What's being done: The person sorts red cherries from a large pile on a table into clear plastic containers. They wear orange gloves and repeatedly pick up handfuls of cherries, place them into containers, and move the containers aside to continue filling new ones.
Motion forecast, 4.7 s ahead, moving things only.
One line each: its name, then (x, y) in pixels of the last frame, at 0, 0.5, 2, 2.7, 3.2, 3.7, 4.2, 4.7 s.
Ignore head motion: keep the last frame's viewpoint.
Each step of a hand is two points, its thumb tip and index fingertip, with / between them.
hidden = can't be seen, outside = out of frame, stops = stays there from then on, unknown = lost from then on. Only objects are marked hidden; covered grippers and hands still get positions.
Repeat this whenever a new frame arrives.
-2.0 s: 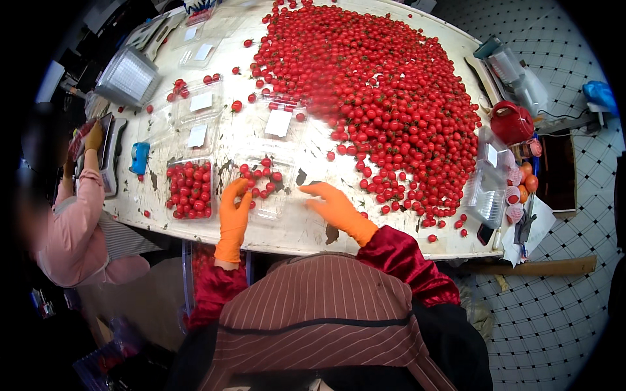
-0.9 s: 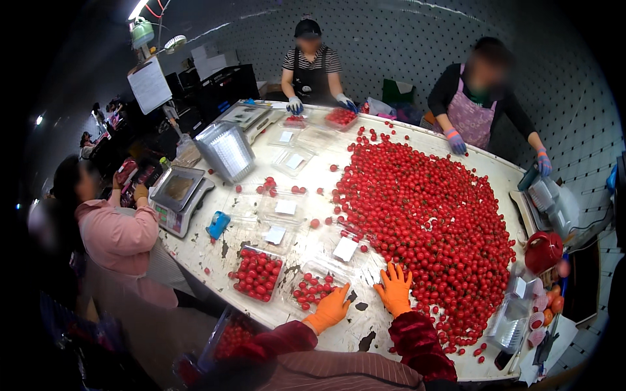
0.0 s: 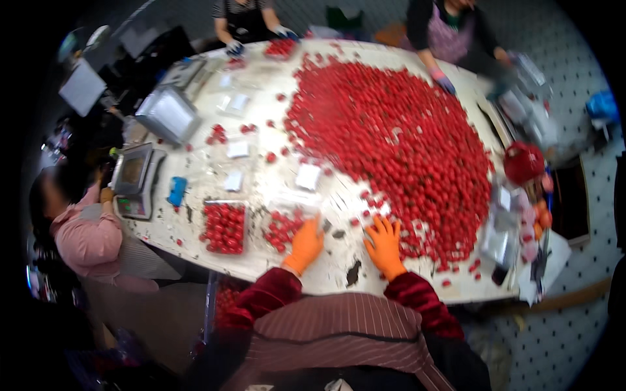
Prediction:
single red cherry tomato: hidden hidden hidden (362, 225) (330, 250) (241, 299) hidden hidden
left hand: (321, 232)/(317, 213) (319, 231)/(315, 211) (315, 231)/(311, 213) (325, 230)/(312, 208) (331, 251)/(334, 246) (251, 299)/(243, 293) (300, 276)/(299, 275) (338, 269)/(342, 257)
right hand: (365, 242)/(367, 227) (355, 234)/(360, 216) (392, 194)/(400, 188) (360, 228)/(362, 219) (328, 259)/(324, 244) (325, 267)/(317, 255) (336, 257)/(331, 244) (384, 261)/(403, 244)

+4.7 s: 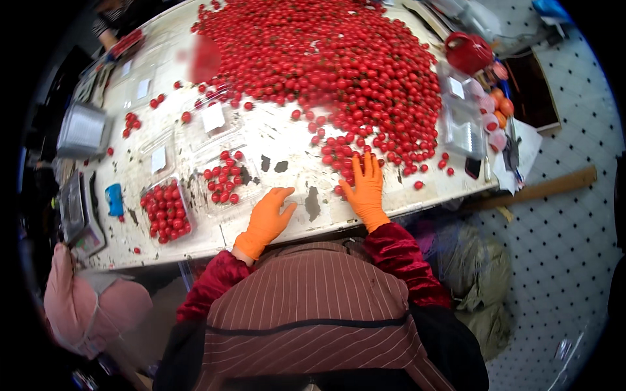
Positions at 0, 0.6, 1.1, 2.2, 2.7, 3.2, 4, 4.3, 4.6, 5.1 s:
handful of red cherry tomatoes: (339, 161) (343, 173) (346, 175) (343, 186) (342, 183) (298, 176) (203, 176) stops
left hand: (294, 206)/(293, 191) (324, 171)/(326, 151) (332, 157)/(331, 149) (336, 207)/(337, 166) (339, 201)/(341, 167) (309, 194)/(302, 162) (279, 176)/(270, 153) (254, 179)/(249, 159) (229, 190)/(228, 171) (254, 179)/(250, 160)
right hand: (342, 180)/(356, 156) (366, 163)/(370, 146) (382, 146)/(384, 136) (345, 210)/(350, 171) (340, 200)/(342, 168) (310, 191)/(302, 162) (302, 177)/(296, 161) (322, 156)/(320, 138) (336, 149)/(344, 123) (319, 160)/(320, 131)

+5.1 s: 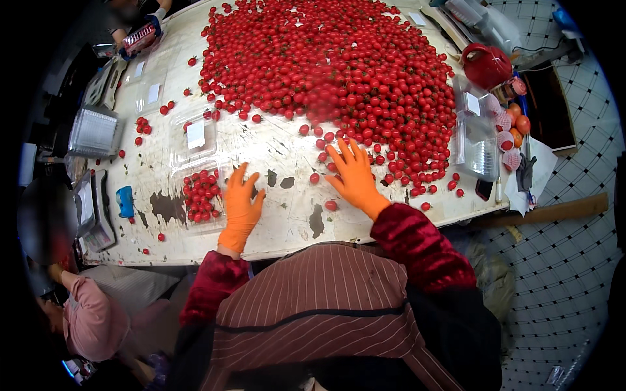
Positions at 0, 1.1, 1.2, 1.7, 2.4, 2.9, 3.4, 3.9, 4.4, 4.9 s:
handful of red cherry tomatoes: hidden (331, 208) (331, 208) (339, 215) (340, 209) (210, 198) (202, 196) stops
handful of red cherry tomatoes: hidden hidden hidden hidden (339, 179) (339, 179) (331, 182) (351, 184) (342, 185) (338, 188)
left hand: (261, 194)/(257, 175) (309, 221)/(306, 185) (305, 224)/(300, 187) (334, 236)/(331, 196) (345, 224)/(343, 191) (222, 213)/(197, 181) (230, 187)/(221, 173) (336, 201)/(344, 163) (331, 223)/(325, 176) (321, 196)/(319, 178)
right hand: (326, 177)/(328, 148) (358, 218)/(365, 191) (363, 217)/(373, 191) (347, 235)/(356, 198) (341, 221)/(342, 197) (220, 211)/(210, 183) (333, 179)/(339, 152) (362, 196)/(372, 170) (354, 207)/(353, 177) (348, 209)/(349, 181)

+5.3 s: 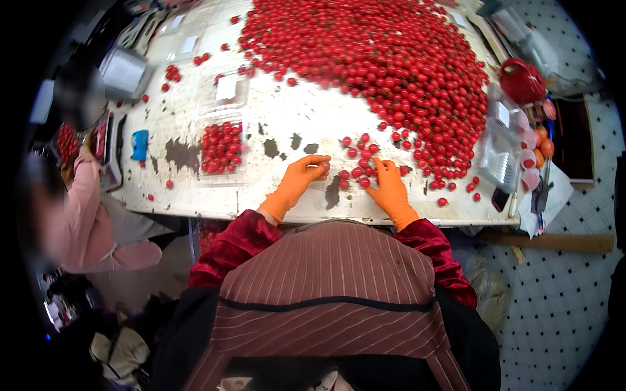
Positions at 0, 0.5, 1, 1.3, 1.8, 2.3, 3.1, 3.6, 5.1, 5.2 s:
handful of red cherry tomatoes: (360, 164) (360, 164) (360, 164) (360, 164) (363, 164) (365, 164) (366, 176) (370, 173) stops
single red cherry tomato: (325, 167) (223, 231) hidden hidden hidden hidden hidden hidden hidden hidden
left hand: (324, 167)/(329, 159) (226, 235)/(226, 225) (279, 210)/(275, 196) (320, 196)/(319, 173) (354, 157)/(354, 129) (366, 164)/(372, 141) (354, 201)/(364, 156) (360, 189)/(371, 153) (364, 185)/(368, 151) (366, 186)/(369, 150)
right hand: (368, 188)/(376, 159) (375, 188)/(381, 157) (373, 187)/(379, 158) (372, 190)/(379, 159) (368, 191)/(376, 163) (358, 180)/(378, 142) (361, 199)/(375, 160) (365, 187)/(376, 156) (362, 183)/(370, 156) (362, 182)/(370, 155)

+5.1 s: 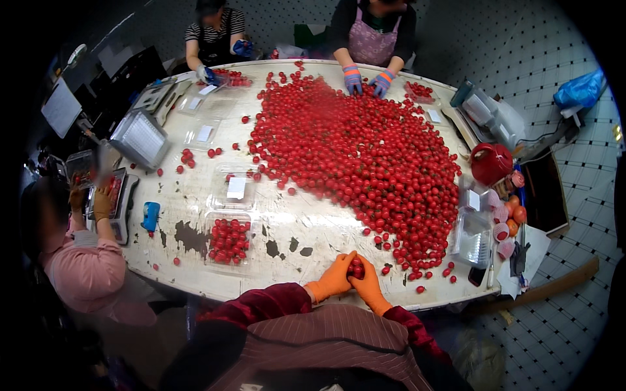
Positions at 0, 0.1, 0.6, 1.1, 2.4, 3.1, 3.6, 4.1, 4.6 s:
handful of red cherry tomatoes: (356, 268) (356, 268) (357, 266) (350, 278) (350, 276) (352, 274) (361, 266) (259, 235) (233, 239)
left hand: (352, 281)/(355, 252) (353, 282)/(356, 252) (353, 279)/(357, 251) (334, 303)/(352, 264) (330, 294)/(340, 254) (350, 284)/(356, 263) (363, 285)/(367, 260) (267, 250)/(259, 230) (231, 250)/(220, 233)
right hand: (350, 279)/(357, 256) (350, 279)/(357, 256) (350, 275)/(358, 253) (346, 297)/(353, 262) (355, 302)/(363, 260) (344, 284)/(353, 260) (353, 276)/(360, 255) (255, 245)/(250, 226) (303, 236)/(302, 217)

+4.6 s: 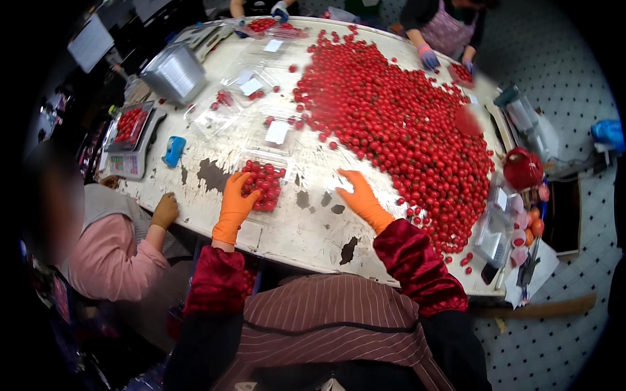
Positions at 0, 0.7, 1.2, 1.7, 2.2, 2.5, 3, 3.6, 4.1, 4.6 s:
left hand: (257, 194)/(249, 173) (361, 145)/(363, 135) (358, 152)/(361, 143) (360, 185)/(361, 175) (344, 170)/(349, 176) (345, 160)/(345, 170) (363, 189)/(365, 178) (356, 219)/(356, 213) (336, 220)/(334, 205) (342, 227)/(339, 221)
right hand: (337, 191)/(339, 171) (385, 223)/(394, 205) (376, 214)/(386, 196) (383, 148)/(386, 140) (368, 164)/(375, 148) (370, 185)/(379, 165) (379, 225)/(388, 209) (371, 163)/(377, 141) (364, 213)/(372, 187) (365, 233)/(373, 208)

